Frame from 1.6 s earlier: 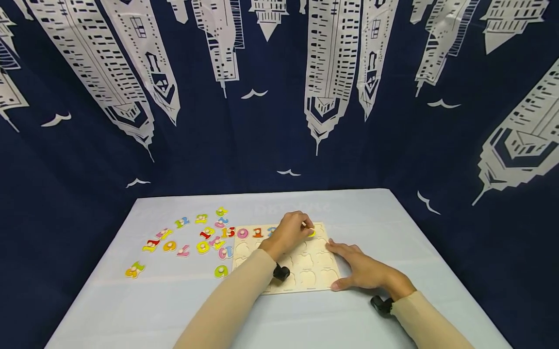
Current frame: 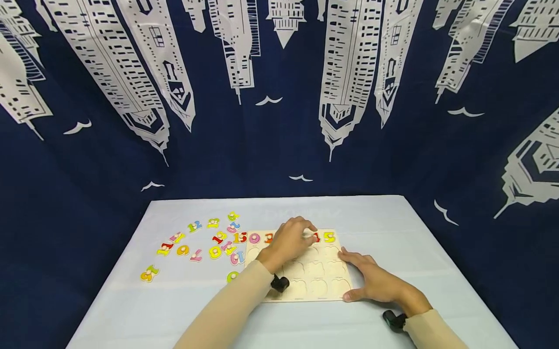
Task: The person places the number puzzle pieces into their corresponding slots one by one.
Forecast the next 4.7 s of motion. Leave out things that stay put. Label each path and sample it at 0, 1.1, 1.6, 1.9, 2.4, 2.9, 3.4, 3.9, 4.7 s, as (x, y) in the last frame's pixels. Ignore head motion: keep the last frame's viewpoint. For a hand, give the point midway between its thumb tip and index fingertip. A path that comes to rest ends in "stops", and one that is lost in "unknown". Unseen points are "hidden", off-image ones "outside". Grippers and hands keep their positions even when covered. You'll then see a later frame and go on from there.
orange number 6 puzzle piece: (183, 250) hidden (185, 251) (187, 251) (187, 254) (196, 245) (220, 250) (245, 254) (254, 254)
left hand: (321, 235) (205, 238) (193, 250) (195, 251) (194, 253) (202, 244) (230, 244) (252, 251) (262, 253)

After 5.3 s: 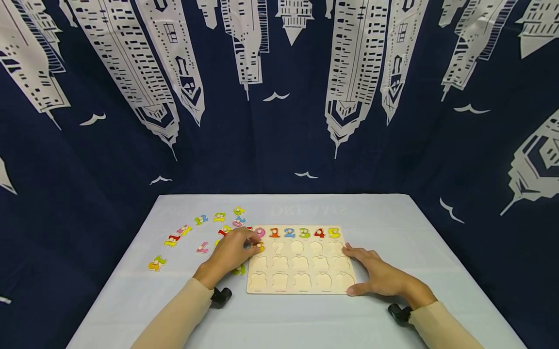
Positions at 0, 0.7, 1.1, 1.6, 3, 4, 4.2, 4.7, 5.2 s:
pink number 7 puzzle piece: (203, 248) hidden hidden (203, 245) (203, 250) (243, 241) (257, 242) (272, 246) (278, 246)
left hand: (266, 246) (229, 240) (215, 244) (209, 248) (209, 247) (251, 235) (263, 236) (281, 240) (287, 244)

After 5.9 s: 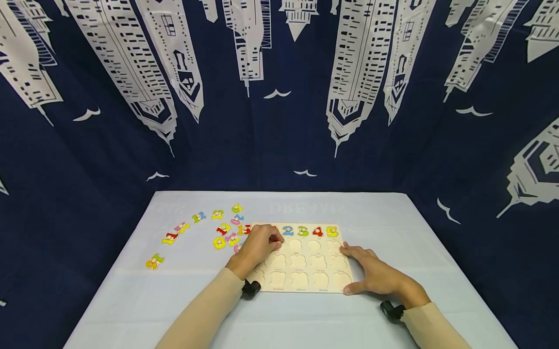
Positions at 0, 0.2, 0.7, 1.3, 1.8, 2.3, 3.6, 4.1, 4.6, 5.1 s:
yellow number 8 puzzle piece: (219, 243) (219, 243) (219, 243) (219, 243) (221, 244) (223, 246) (272, 242) (295, 246) (300, 248) (300, 247)
left hand: (288, 243) (287, 243) (276, 244) (232, 240) (226, 245) (228, 246) (277, 240) (300, 244) (306, 246) (305, 245)

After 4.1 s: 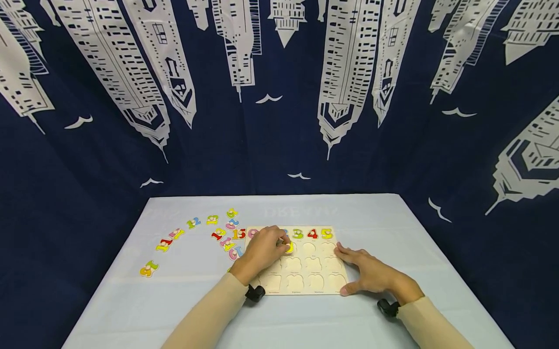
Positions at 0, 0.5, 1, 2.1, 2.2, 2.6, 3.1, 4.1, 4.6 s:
green number 9 puzzle piece: (233, 273) (233, 273) (233, 273) hidden hidden hidden (236, 272) (254, 257) (297, 249)
left hand: (295, 246) (301, 248) (299, 247) (295, 248) (292, 246) (269, 249) (244, 269) (262, 257) (304, 248)

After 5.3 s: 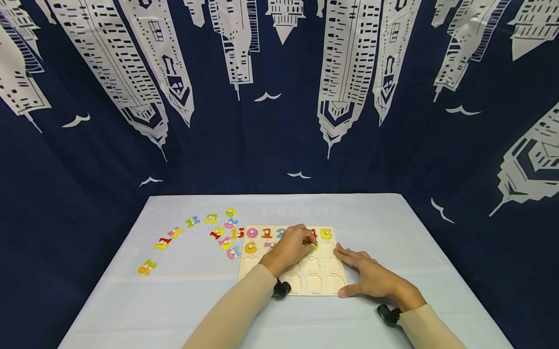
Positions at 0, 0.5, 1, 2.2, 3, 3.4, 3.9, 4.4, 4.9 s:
blue and pink number 10 puzzle piece: (234, 252) (234, 252) (234, 252) (234, 252) (232, 254) (231, 254) (227, 259) stops
left hand: (321, 246) (317, 246) (316, 248) (302, 244) (248, 249) (240, 254) (234, 258) stops

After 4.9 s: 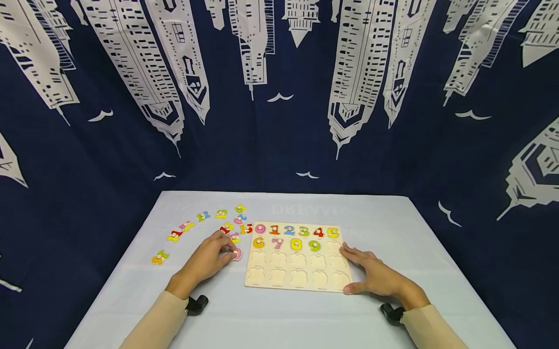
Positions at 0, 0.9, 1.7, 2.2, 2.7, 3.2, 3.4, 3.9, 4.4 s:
blue and pink number 10 puzzle piece: (236, 254) (305, 243) (336, 248) stops
left hand: (242, 254) (312, 241) (342, 248) (341, 248) (327, 245) (297, 239) (285, 238) (247, 230) (195, 226)

